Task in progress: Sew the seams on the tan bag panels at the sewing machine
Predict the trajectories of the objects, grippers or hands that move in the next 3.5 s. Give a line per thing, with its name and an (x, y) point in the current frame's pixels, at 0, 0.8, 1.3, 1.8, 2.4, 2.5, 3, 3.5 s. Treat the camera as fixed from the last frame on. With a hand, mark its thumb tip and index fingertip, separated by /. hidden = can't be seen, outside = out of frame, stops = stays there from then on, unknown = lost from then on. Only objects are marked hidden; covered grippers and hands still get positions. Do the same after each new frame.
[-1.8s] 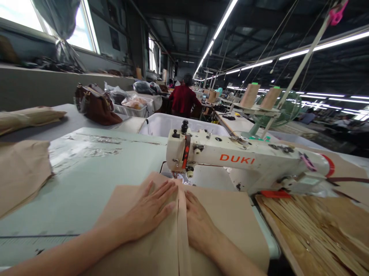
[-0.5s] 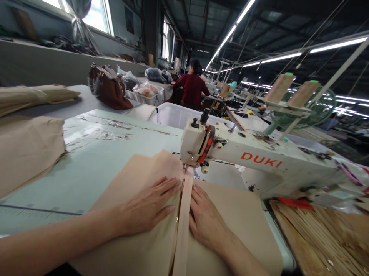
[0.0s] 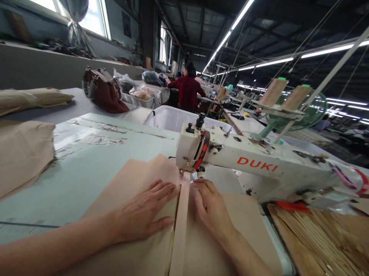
tan fabric bag panel with zipper: (178, 220) (180, 208) (180, 209) (180, 222) (185, 229) (183, 227) (181, 231) (179, 233)
left hand: (170, 221)/(182, 192) (174, 213)/(184, 184) (175, 209)/(185, 183) outside (153, 275)/(169, 233) (155, 269)/(172, 228) (153, 272)/(171, 242) outside/(171, 258)
right hand: (198, 193)/(189, 186) (189, 193)/(180, 181) (188, 189)/(181, 178) outside (184, 229)/(175, 219) (187, 228)/(176, 229) (186, 274)/(176, 267) outside/(170, 272)

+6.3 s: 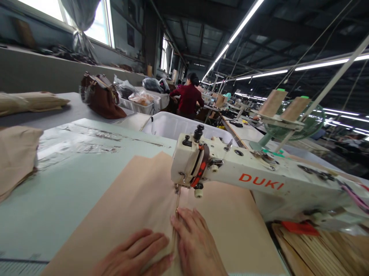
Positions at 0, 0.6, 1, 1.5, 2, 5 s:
tan fabric bag panel with zipper: (175, 217) (174, 208) (174, 205) (173, 195) (169, 184) (198, 241)
right hand: (183, 235)/(170, 219) (182, 199)/(181, 198) (186, 188)/(183, 183) (190, 200)/(182, 199) (191, 203)/(181, 201) (321, 201)/(295, 196)

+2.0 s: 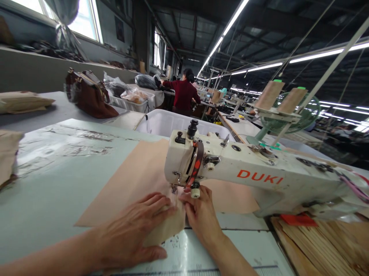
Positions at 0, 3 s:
tan fabric bag panel with zipper: (164, 184) (197, 241)
left hand: (164, 252)/(181, 208) (160, 235)/(175, 235)
right hand: (188, 202)/(178, 201) (324, 196)/(295, 191)

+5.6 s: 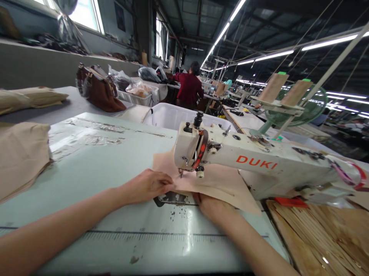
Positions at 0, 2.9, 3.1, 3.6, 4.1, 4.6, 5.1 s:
tan fabric bag panel with zipper: (199, 185) (203, 182) (206, 176) (207, 175) (207, 175) (206, 176) (206, 246)
left hand: (172, 186)/(176, 185) (175, 206)/(184, 184) (173, 207)/(184, 183) (174, 203)/(185, 179) (176, 204)/(188, 179) (168, 216)/(180, 199) outside
right hand: (190, 200)/(188, 201) (206, 187)/(200, 187) (188, 186)/(179, 181) (188, 183)/(180, 180) (188, 181)/(181, 178) (210, 184)/(205, 177) (189, 257)/(180, 253)

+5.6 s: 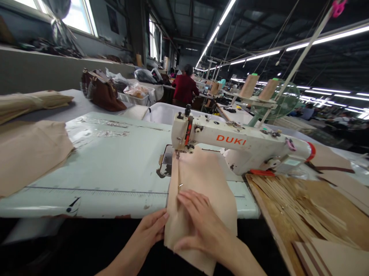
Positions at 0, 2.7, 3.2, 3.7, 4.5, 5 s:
tan fabric bag panel with zipper: (201, 198) (198, 176) (197, 175) (196, 172) (196, 170) (199, 171)
left hand: (174, 213)/(180, 215) (170, 191)/(178, 167) (170, 189)/(179, 169) (169, 182)/(181, 174) (167, 180)/(181, 174) unknown

